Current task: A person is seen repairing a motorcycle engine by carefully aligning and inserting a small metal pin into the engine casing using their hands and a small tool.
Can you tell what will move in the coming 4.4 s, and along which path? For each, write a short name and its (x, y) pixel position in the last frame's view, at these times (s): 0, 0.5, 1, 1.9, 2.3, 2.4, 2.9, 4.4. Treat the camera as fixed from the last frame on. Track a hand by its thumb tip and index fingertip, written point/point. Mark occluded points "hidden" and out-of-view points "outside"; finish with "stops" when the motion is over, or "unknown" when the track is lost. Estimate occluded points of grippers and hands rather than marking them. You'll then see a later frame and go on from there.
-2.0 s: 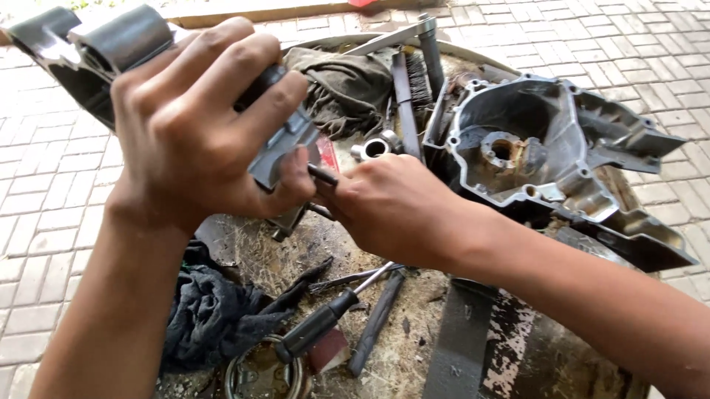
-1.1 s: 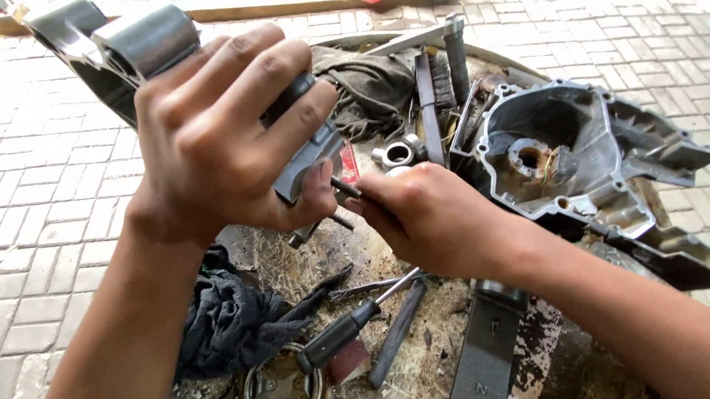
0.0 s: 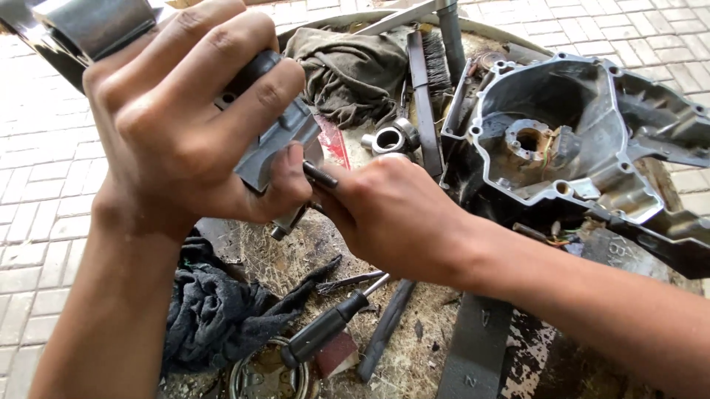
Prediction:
right hand: (314, 196)/(331, 210) (319, 201)/(332, 207) (351, 211)/(366, 217) (335, 203)/(349, 216) (365, 206)/(361, 221) (367, 208)/(360, 223) (358, 204)/(345, 216) (318, 196)/(329, 201)

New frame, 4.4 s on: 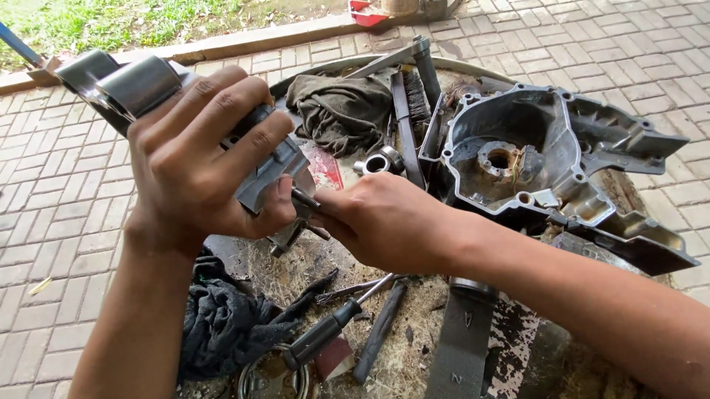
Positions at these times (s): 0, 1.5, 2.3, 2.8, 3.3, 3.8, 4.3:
grey engine crankcase half with studs and mounting lugs: (205, 144) (199, 144) (195, 139) stops
right hand: (311, 217)/(322, 221) (316, 219)/(325, 218) (307, 220)/(312, 222) (319, 224)/(323, 218) (330, 227)/(351, 228) (324, 216)/(343, 229) (307, 220)/(309, 220)

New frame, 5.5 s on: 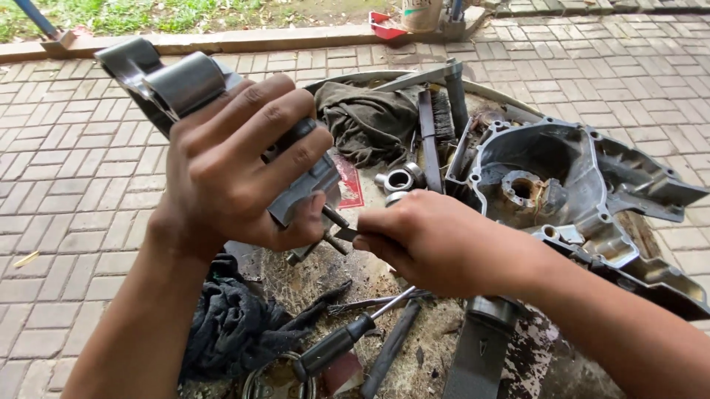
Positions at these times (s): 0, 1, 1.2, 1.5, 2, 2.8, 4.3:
grey engine crankcase half with studs and mounting lugs: (238, 150) (247, 151) (244, 152) (254, 160) (244, 163) (248, 161) (252, 161)
small flat metal scraper blade: (347, 234) hidden hidden hidden hidden (353, 248) (347, 231)
left hand: (321, 189)/(325, 140) (314, 210)/(334, 153) (314, 206)/(331, 149) (335, 209)/(342, 152) (331, 208)/(338, 152) (336, 208)/(339, 153) (337, 212)/(338, 148)
right hand: (355, 247)/(385, 251) (393, 311)/(404, 305) (390, 288)/(395, 285) (392, 260)/(383, 257) (357, 260)/(370, 259) (349, 274)/(352, 254) (376, 242)/(375, 244)

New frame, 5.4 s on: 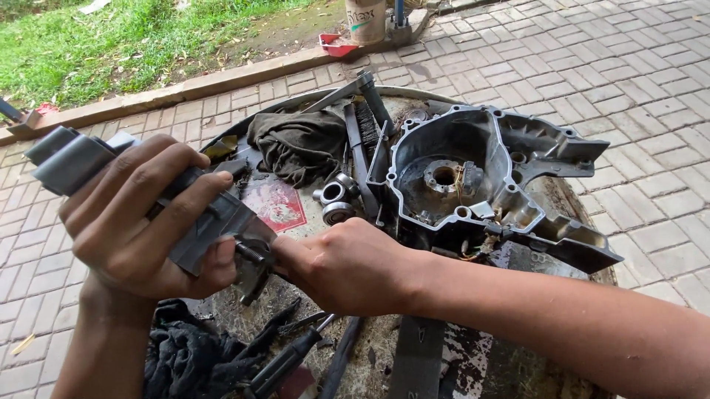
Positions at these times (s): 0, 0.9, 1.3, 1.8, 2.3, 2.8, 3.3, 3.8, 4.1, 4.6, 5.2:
grey engine crankcase half with studs and mounting lugs: (155, 199) (148, 206) (147, 204) (146, 204) (148, 206) (146, 202) (145, 202) (145, 202) (146, 202) (145, 202) (138, 210)
right hand: (281, 267)/(294, 260) (282, 273)/(282, 252) (283, 275)/(290, 257) (286, 273)/(290, 258) (286, 280)/(282, 260) (287, 277)/(291, 267) (285, 279)/(287, 267) (284, 279)/(287, 266) (285, 279)/(289, 267) (285, 279)/(293, 268) (283, 263)/(285, 252)

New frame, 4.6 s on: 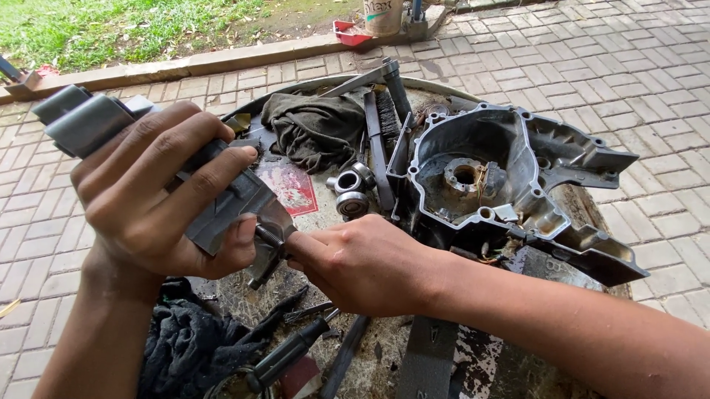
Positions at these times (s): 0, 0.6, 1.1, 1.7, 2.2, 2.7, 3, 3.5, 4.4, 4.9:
grey engine crankcase half with studs and mounting lugs: (166, 172) (158, 180) (158, 180) (152, 178) (147, 181) (152, 185) (152, 184) (150, 181) stops
small flat metal scraper blade: (283, 248) hidden hidden hidden hidden (310, 240) (309, 243) stops
right hand: (296, 266)/(305, 256) (296, 250)/(299, 238) (333, 259)/(313, 249) (322, 266)/(332, 264) (313, 247)/(325, 252) (323, 249)/(323, 244) (322, 254)/(325, 246) (322, 255)/(332, 253) (326, 254)/(317, 239) (316, 253)/(330, 251)

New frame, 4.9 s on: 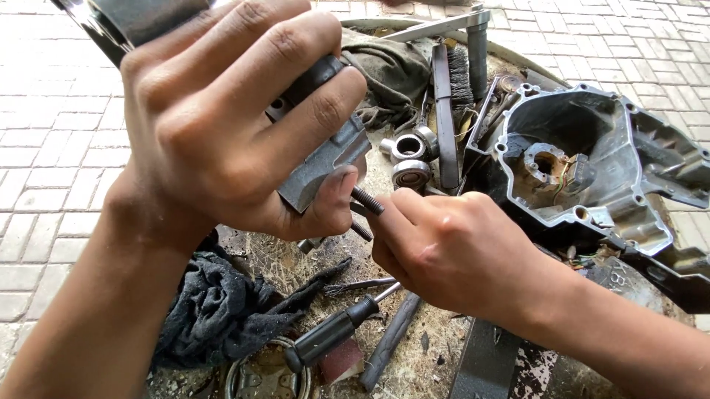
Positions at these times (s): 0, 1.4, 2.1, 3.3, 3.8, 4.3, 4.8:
grey engine crankcase half with studs and mounting lugs: (222, 98) (244, 108) (234, 81) (235, 82) (237, 85) (234, 89) (235, 94)
small flat metal scraper blade: (362, 211) hidden (361, 206) (360, 230) hidden hidden hidden
left hand: (357, 173)/(349, 79) (378, 165)/(371, 87) (355, 152)/(353, 72) (362, 162)/(363, 90) (368, 166)/(366, 90) stops
right hand: (373, 226)/(392, 227) (380, 223)/(386, 218) (381, 221)/(399, 227) (377, 260)/(403, 261) (376, 231)/(391, 234) (371, 231)/(368, 237) (369, 233)/(372, 236)

